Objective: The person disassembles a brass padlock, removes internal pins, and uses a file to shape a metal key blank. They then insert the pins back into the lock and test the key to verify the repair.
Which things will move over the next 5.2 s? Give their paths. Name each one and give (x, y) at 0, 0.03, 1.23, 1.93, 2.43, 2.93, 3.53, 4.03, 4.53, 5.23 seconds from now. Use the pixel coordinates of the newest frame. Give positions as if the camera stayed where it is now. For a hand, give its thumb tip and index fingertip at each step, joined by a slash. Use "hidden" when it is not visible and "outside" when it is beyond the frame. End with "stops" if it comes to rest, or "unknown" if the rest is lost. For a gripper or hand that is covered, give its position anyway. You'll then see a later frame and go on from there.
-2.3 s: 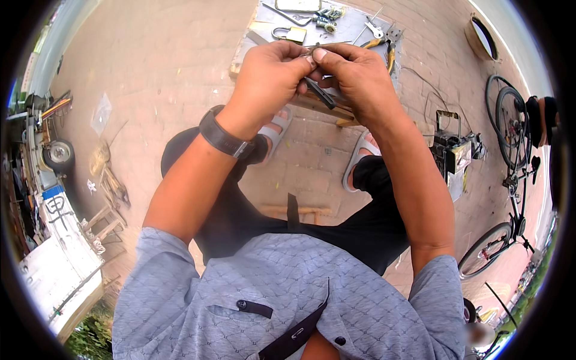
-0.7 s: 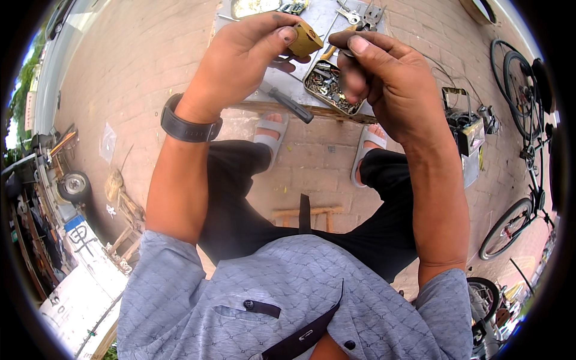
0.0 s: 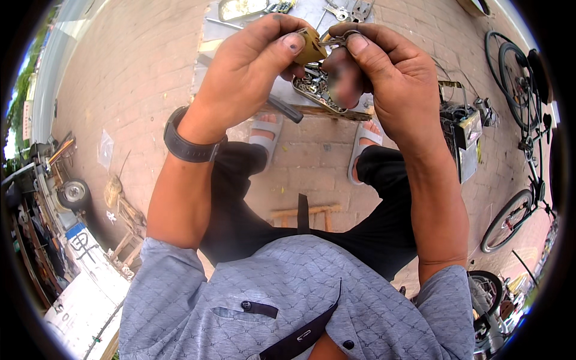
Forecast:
brass padlock: (309, 46) (309, 46) (311, 74) (317, 73) (320, 80) (317, 74) (304, 100) (301, 110) (298, 128) (295, 124)
metal key: (337, 40) (338, 40) (342, 82) (354, 79) (352, 90) (348, 84) (333, 107) (326, 115) (319, 133) (316, 128)
left hand: (299, 43)/(312, 30) (302, 46)/(313, 30) (312, 86)/(322, 64) (317, 82)/(325, 63) (320, 91)/(330, 72) (318, 91)/(327, 69) (311, 118)/(321, 102) (305, 124)/(315, 109) (302, 140)/(312, 124) (299, 135)/(309, 120)
right hand: (355, 39)/(333, 37) (355, 41)/(333, 38) (358, 86)/(364, 86) (369, 84)/(368, 88) (369, 93)/(371, 93) (363, 91)/(366, 92) (347, 111)/(354, 112) (337, 121)/(347, 120) (333, 134)/(350, 138) (330, 136)/(342, 135)

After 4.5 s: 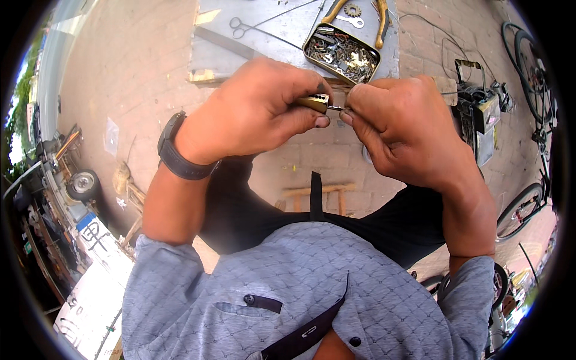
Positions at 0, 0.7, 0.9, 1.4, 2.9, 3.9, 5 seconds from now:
brass padlock: (313, 103) (309, 99) (312, 91) (309, 99) (315, 113) (316, 107) (237, 37)
metal key: (338, 109) (335, 103) (336, 93) (338, 102) (335, 115) (337, 107) (254, 24)
black wire pick with loop handle: (268, 35) (268, 35) (268, 35) (268, 35) (268, 35) (268, 35) outside
left hand: (318, 117)/(330, 98) (315, 111)/(326, 94) (312, 101)/(325, 83) (312, 108)/(327, 88) (315, 129)/(331, 105) (313, 119)/(326, 97) (243, 46)/(238, 29)
right hand: (355, 111)/(375, 115) (351, 113)/(366, 112) (350, 107)/(367, 106) (357, 109)/(362, 103) (348, 122)/(351, 118) (342, 117)/(352, 112) outside

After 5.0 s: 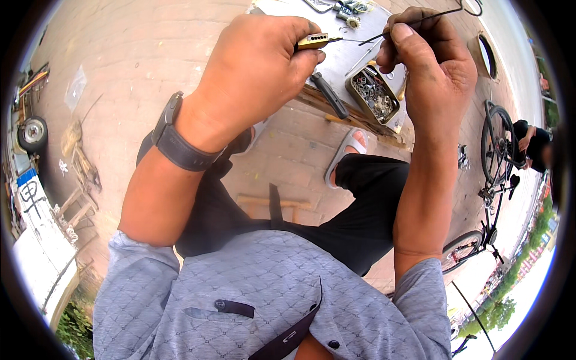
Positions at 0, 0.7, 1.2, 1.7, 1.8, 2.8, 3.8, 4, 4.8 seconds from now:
brass padlock: (312, 41) (366, 67) (378, 74) (381, 74) (381, 75) (381, 80) (379, 82) (374, 80) (313, 31)
metal key: (335, 40) (388, 69) (395, 78) (399, 77) (399, 78) hidden hidden hidden (337, 35)
black wire pick with loop handle: (421, 20) (452, 61) (451, 73) (465, 82) (464, 81) (450, 76) (447, 77) (439, 77) (357, 45)
left hand: (315, 52)/(316, 35) (370, 76)/(370, 60) (379, 83)/(383, 69) (379, 82)/(384, 65) (378, 82)/(383, 65) (373, 83)/(382, 70) (369, 83)/(375, 78) (368, 83)/(373, 79) (322, 49)/(324, 34)
right hand: (397, 29)/(394, 24) (418, 68)/(419, 60) (421, 81)/(422, 74) (428, 82)/(431, 69) (427, 83)/(430, 70) (414, 83)/(416, 69) (409, 84)/(410, 73) (404, 84)/(403, 73) (341, 59)/(345, 55)

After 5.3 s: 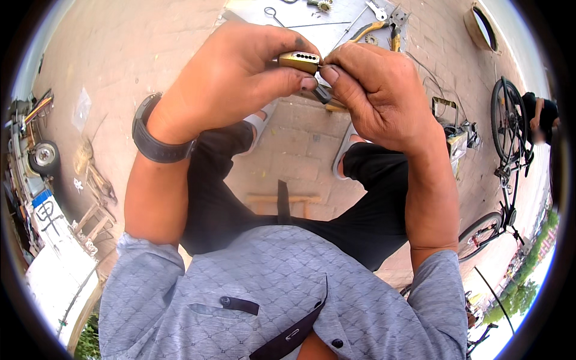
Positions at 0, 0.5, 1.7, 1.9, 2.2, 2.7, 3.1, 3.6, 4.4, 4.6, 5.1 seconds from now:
brass padlock: (299, 61) hidden (309, 56) (310, 37) (305, 20) (298, 2) (298, 6) (300, 10) (302, 2) (303, 0) (296, 3)
metal key: (323, 67) (345, 84) (332, 59) (326, 36) (315, 23) (316, 2) (316, 9) (316, 10) (318, 2) (319, 0) outside
right hand: (326, 75)/(341, 78) (348, 88)/(349, 99) (332, 55)/(333, 76) (327, 34)/(328, 49) (316, 22)/(323, 27) (318, 16)/(327, 15) (322, 16)/(330, 15) (320, 14)/(330, 12) (323, 6)/(330, 5) (322, 3)/(328, 1) (318, 1)/outside

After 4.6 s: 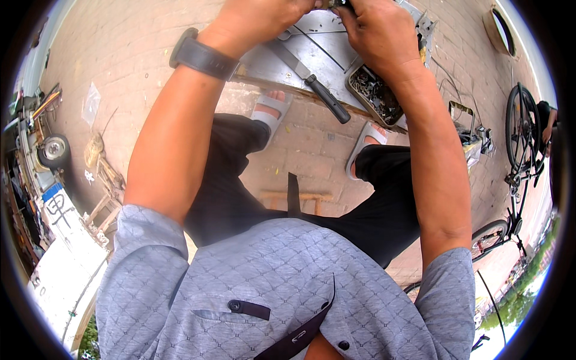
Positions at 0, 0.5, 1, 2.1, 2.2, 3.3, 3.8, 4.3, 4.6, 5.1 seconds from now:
right hand: (343, 7)/(350, 5) (340, 7)/(343, 1) (337, 4)/(347, 19) (326, 26)/(330, 21) (327, 26)/(330, 21) (322, 34)/(329, 27) outside (325, 21)/(329, 17) (319, 30)/(329, 29) outside

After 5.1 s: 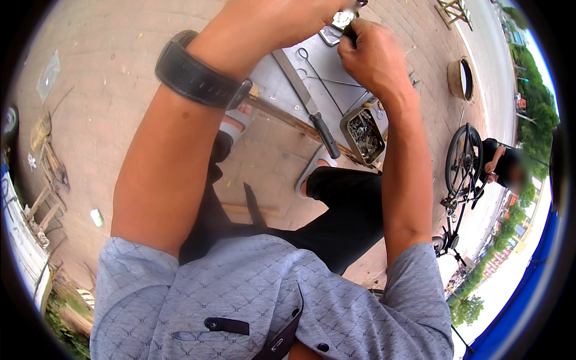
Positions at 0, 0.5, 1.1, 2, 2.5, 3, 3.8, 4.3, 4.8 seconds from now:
brass padlock: hidden (364, 24) (372, 138) (375, 155) (363, 160) (356, 151) (347, 160) (344, 174) (332, 178)
metal key: hidden (377, 41) (386, 153) (388, 167) (375, 168) (371, 161) (356, 166) (353, 180) (342, 183)
left hand: outside (366, 42)/(372, 33) (365, 150)/(380, 140) (370, 168)/(384, 158) (361, 171)/(375, 161) (351, 161)/(365, 151) (342, 169)/(357, 159) (336, 186)/(352, 173) (323, 190)/(341, 175)
right hand: (344, 39)/(350, 39) (374, 57)/(370, 48) (384, 156)/(391, 163) (387, 171)/(393, 177) (373, 174)/(384, 179) (373, 174)/(383, 166) (358, 173)/(367, 172) (358, 190)/(361, 178) (346, 190)/(357, 189)

